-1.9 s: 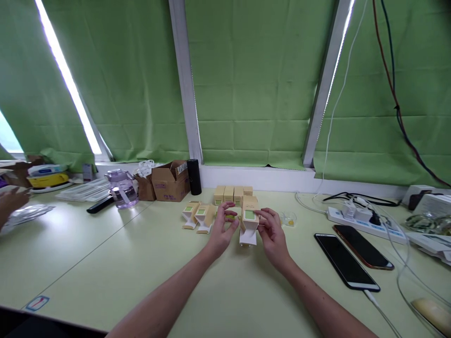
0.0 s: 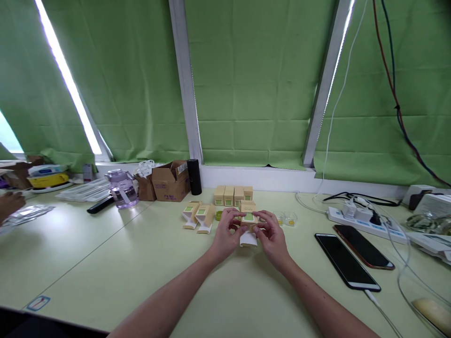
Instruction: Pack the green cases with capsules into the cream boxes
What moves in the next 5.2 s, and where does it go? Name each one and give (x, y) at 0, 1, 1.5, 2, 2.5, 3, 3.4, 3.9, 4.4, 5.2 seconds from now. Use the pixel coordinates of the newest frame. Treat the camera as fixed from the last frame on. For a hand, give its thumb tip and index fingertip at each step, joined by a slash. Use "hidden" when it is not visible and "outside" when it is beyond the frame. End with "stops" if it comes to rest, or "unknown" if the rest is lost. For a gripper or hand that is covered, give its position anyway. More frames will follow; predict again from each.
left hand: (248, 225)/(246, 217) (255, 242)/(250, 208) (251, 232)/(247, 211) (247, 226)/(243, 212) stops

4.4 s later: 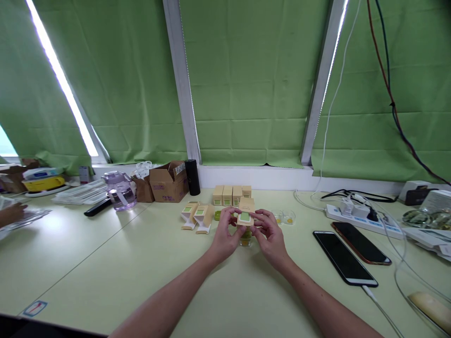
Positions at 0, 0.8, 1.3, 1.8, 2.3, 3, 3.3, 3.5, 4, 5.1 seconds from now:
cream cardboard box with green label: (246, 212) (246, 213) (246, 212) (245, 209) (243, 205) (232, 210) (232, 213) (234, 218) (242, 230) (244, 232)
green case with clear base and capsule: (246, 238) (246, 238) (246, 238) (246, 238) (246, 238) (246, 238) (244, 236) (249, 232) (257, 227) (258, 227)
left hand: (245, 225)/(241, 214) (245, 224)/(241, 215) (242, 223)/(241, 215) (243, 224)/(241, 212) (240, 221)/(235, 205) (233, 215)/(227, 207) (233, 220)/(228, 210) (232, 224)/(230, 211) (239, 236)/(238, 219) (237, 217)/(239, 218)
right hand: (252, 226)/(250, 215) (253, 224)/(249, 216) (254, 224)/(250, 216) (252, 225)/(250, 213) (249, 235)/(242, 218) (251, 236)/(244, 221) (250, 242)/(243, 226) (255, 238)/(250, 224) (261, 233)/(256, 221) (261, 232)/(258, 223)

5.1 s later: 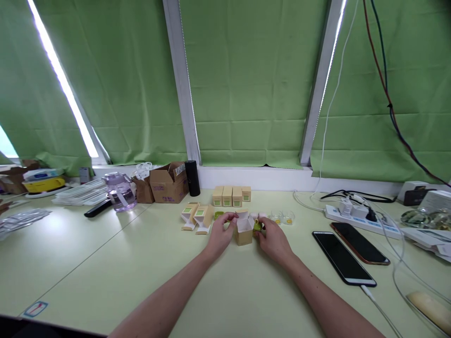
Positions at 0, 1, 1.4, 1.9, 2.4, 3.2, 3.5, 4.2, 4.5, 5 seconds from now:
cream cardboard box with green label: (244, 232) (249, 237) (249, 241) stops
green case with clear base and capsule: (258, 227) (265, 211) (253, 221) (251, 227) (249, 233) stops
left hand: (236, 218)/(239, 219) (235, 231)/(242, 218) (235, 232)/(244, 220) (235, 233)/(244, 221) (235, 232)/(244, 220) (235, 233)/(244, 221) (235, 233)/(244, 221) (237, 228)/(244, 221) (243, 228)/(244, 221) (245, 230)/(243, 222)
right hand: (261, 233)/(257, 223) (265, 217)/(269, 207) (256, 228)/(255, 215) (256, 236)/(252, 222) (253, 238)/(249, 232) (251, 231)/(248, 236) (252, 231)/(247, 237) (265, 224)/(260, 217) (263, 227)/(260, 216) (261, 229)/(259, 216)

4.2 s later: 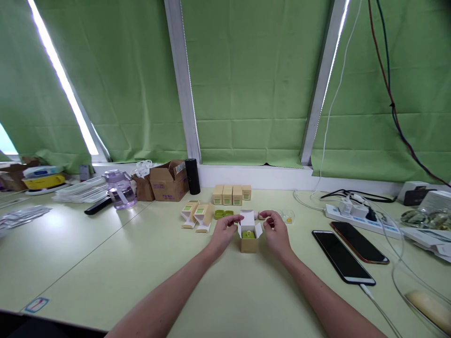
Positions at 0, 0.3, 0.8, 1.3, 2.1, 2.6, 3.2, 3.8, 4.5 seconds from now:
left hand: (237, 227)/(244, 219) (243, 226)/(244, 220) (245, 229)/(243, 221) (245, 229)/(243, 221) (246, 229)/(243, 221) (246, 229)/(242, 220) (245, 229)/(244, 227) (244, 230)/(244, 228) (246, 225)/(247, 226)
right hand: (265, 223)/(260, 216) (263, 226)/(260, 215) (261, 227)/(259, 215) (256, 226)/(257, 216) (252, 229)/(255, 216) (252, 228)/(254, 216) (252, 229)/(253, 217) (254, 231)/(253, 229) (254, 237)/(254, 237)

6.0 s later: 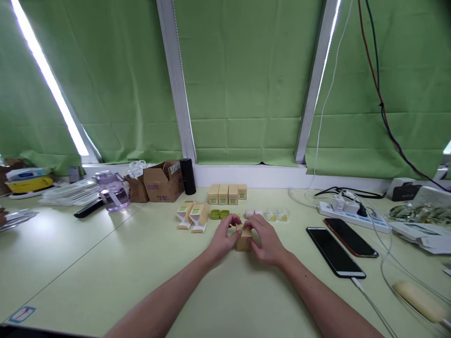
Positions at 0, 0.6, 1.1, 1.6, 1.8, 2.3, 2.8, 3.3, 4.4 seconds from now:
cream cardboard box with green label: (244, 239) (242, 236) (243, 233) (243, 235) (244, 234) (246, 213) (247, 198) (243, 195) (243, 193)
left hand: (241, 232)/(241, 225) (238, 223)/(239, 219) (233, 221)/(235, 218) (234, 223)/(235, 216) (247, 238)/(249, 218) (243, 218)/(251, 203) (246, 200)/(252, 190) (252, 209)/(251, 202) (254, 207)/(251, 195)
right hand: (251, 240)/(246, 231) (251, 239)/(244, 224) (256, 232)/(248, 218) (259, 236)/(254, 234) stops

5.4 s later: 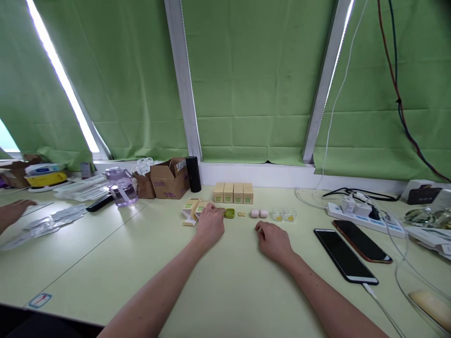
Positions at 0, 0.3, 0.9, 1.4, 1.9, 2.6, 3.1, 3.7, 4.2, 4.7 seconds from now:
green case shell: (230, 213) (229, 213) (234, 221) (235, 221) (240, 223) (247, 220) (248, 221) (246, 221) (247, 221) (250, 222)
left hand: (222, 217)/(226, 216) (224, 221)/(229, 216) (233, 228)/(235, 225) (234, 228)/(235, 219) (238, 230)/(239, 220) (242, 226)/(245, 214) (242, 227)/(247, 215) (242, 221)/(242, 216) (238, 219)/(242, 220) (241, 225)/(243, 218)
right hand: (263, 235)/(258, 232) (263, 234)/(258, 232) (263, 235)/(257, 232) (263, 235)/(257, 232) (262, 235)/(257, 232) (254, 229)/(253, 214) (254, 228)/(254, 214) (252, 230)/(249, 214) (251, 230)/(249, 215) (252, 228)/(250, 218)

